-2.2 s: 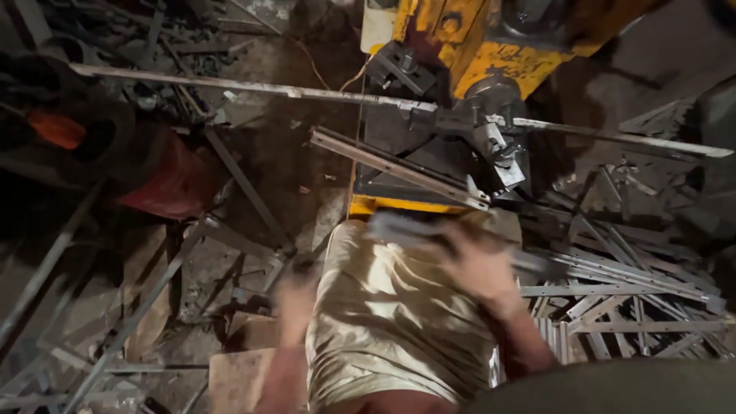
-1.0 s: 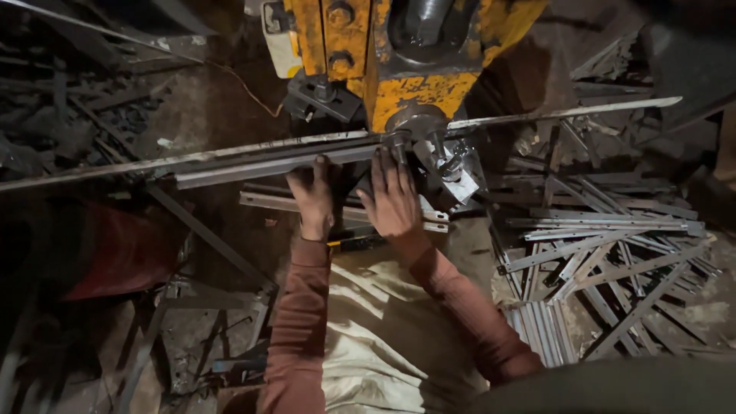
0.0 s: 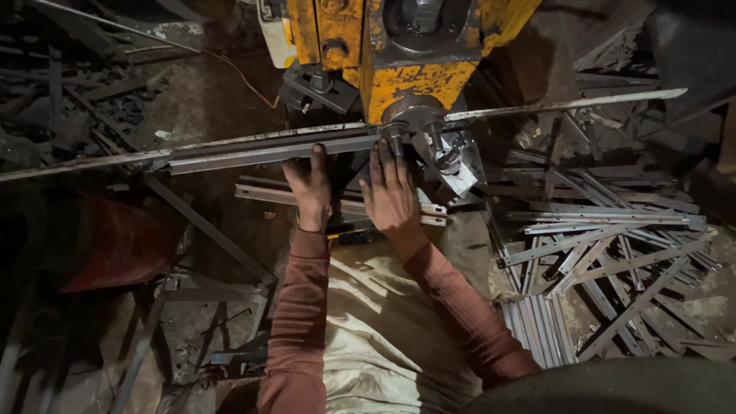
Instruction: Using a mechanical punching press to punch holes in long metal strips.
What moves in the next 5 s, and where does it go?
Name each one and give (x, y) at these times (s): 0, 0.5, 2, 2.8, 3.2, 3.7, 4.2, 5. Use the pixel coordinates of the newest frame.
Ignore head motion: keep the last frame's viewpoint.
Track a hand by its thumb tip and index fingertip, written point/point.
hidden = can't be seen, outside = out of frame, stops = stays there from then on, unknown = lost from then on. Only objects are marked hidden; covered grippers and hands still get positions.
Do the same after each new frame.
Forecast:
grey metal angle strip: (278, 153) (277, 155) (282, 153) (324, 151) (363, 144) (367, 142) (357, 143) (358, 145)
left hand: (317, 146)/(299, 135) (318, 147)/(298, 137) (316, 143)/(310, 142) (299, 152)/(298, 137) (311, 150)/(312, 150) (294, 150)/(302, 153) (281, 151)/(281, 143) (283, 152)/(282, 142)
right hand: (363, 182)/(377, 145) (363, 181)/(376, 146) (365, 180)/(378, 148) (381, 174)/(406, 146) (423, 155)/(451, 135) (456, 132)/(462, 128) (443, 135)/(455, 134) (450, 132)/(450, 132)

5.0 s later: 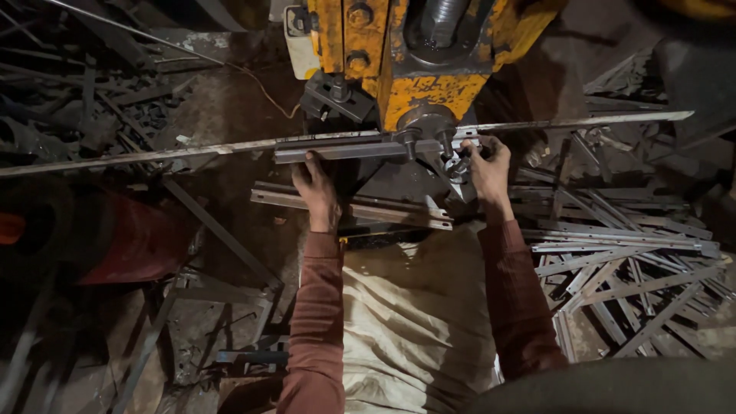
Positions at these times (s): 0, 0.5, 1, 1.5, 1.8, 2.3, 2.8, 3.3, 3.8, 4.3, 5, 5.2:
left hand: (307, 153)/(306, 144) (308, 154)/(306, 145) (309, 154)/(307, 145) (308, 155)/(306, 151) (309, 154)/(307, 148) (308, 156)/(308, 151) (309, 155)/(315, 155) (312, 143)/(314, 140) (312, 147)/(313, 146) (313, 142)/(313, 138) (313, 147)/(307, 140) (312, 147)/(315, 145)

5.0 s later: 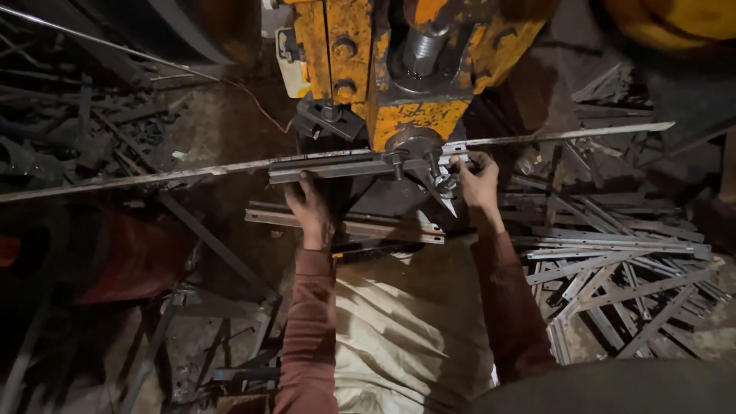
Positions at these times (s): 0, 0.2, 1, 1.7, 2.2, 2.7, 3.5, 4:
grey metal angle strip: (369, 167) (369, 166) (378, 165) (441, 156) stops
left hand: (302, 172)/(297, 165) (302, 172)/(304, 169) (304, 174)/(305, 169) (347, 174)/(351, 166) (347, 173)/(351, 168) (352, 169)/(354, 166) (352, 169)/(345, 176) (352, 169)/(345, 172)
right hand: (456, 157)/(460, 156) (454, 157)/(456, 157) (465, 151)/(466, 150) (493, 149)/(501, 141) (488, 150)/(510, 134) (489, 148)/(505, 136) (492, 153)/(505, 146) (489, 149)/(500, 143)

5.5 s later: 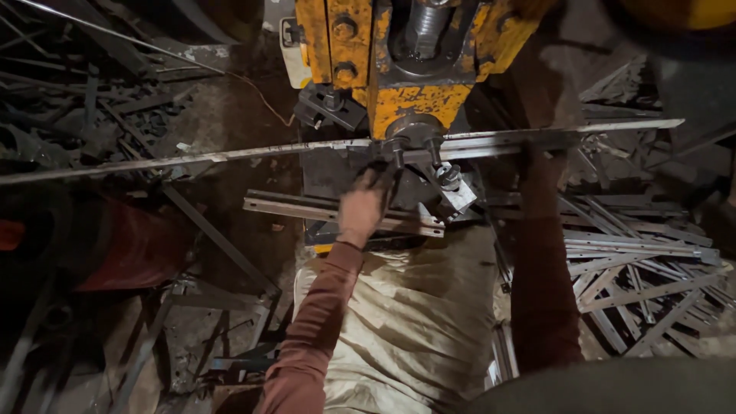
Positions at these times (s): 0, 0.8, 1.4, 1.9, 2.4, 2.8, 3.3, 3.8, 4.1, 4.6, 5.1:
grey metal angle strip: (483, 146) (480, 143) (480, 143) (482, 146) (484, 152) (485, 153) (645, 177) (342, 225) (292, 180) (296, 170) (291, 169)
left hand: (382, 189)/(382, 180) (381, 188)/(391, 175) (382, 190)/(385, 183) (380, 190)/(392, 172) (381, 195)/(389, 182) (386, 199)/(394, 181) (402, 218)/(397, 216) (371, 220)/(361, 202) (316, 172)/(316, 171) (320, 165)/(321, 167) (317, 165)/(312, 162)
right hand: (526, 142)/(549, 132) (520, 137)/(554, 125) (522, 138)/(551, 126) (528, 143)/(540, 137) (530, 142)/(547, 133) (539, 142)/(553, 135) (692, 207)/(705, 171) (302, 252)/(297, 215) (347, 219)/(362, 183) (345, 210)/(369, 168) (346, 211)/(369, 169)

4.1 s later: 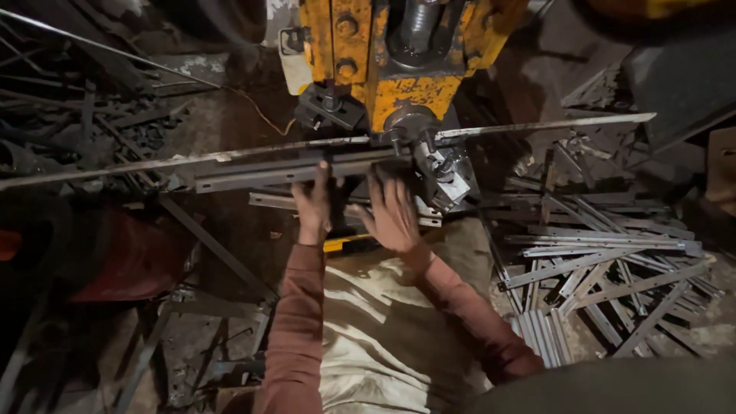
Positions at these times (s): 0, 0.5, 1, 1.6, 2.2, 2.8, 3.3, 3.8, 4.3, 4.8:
grey metal angle strip: (299, 174) (302, 163) (298, 163) (299, 161) (300, 162) (302, 161) (300, 158) (318, 159) (348, 155) (384, 155)
left hand: (321, 165)/(321, 166) (325, 160)/(325, 162) (322, 160)/(317, 157) (321, 158)/(310, 151) (324, 158)/(314, 153) (322, 159)/(312, 153) (323, 153)/(316, 149) (327, 158)/(334, 166) (301, 160)/(304, 165) (329, 161)/(333, 166)
right hand: (352, 209)/(366, 175) (350, 200)/(372, 160) (351, 201)/(372, 161) (353, 201)/(370, 163) (353, 201)/(370, 163) (355, 200)/(371, 163) (354, 196)/(373, 156) (371, 186)/(389, 156) (396, 180)/(413, 160) (462, 151)/(466, 149)

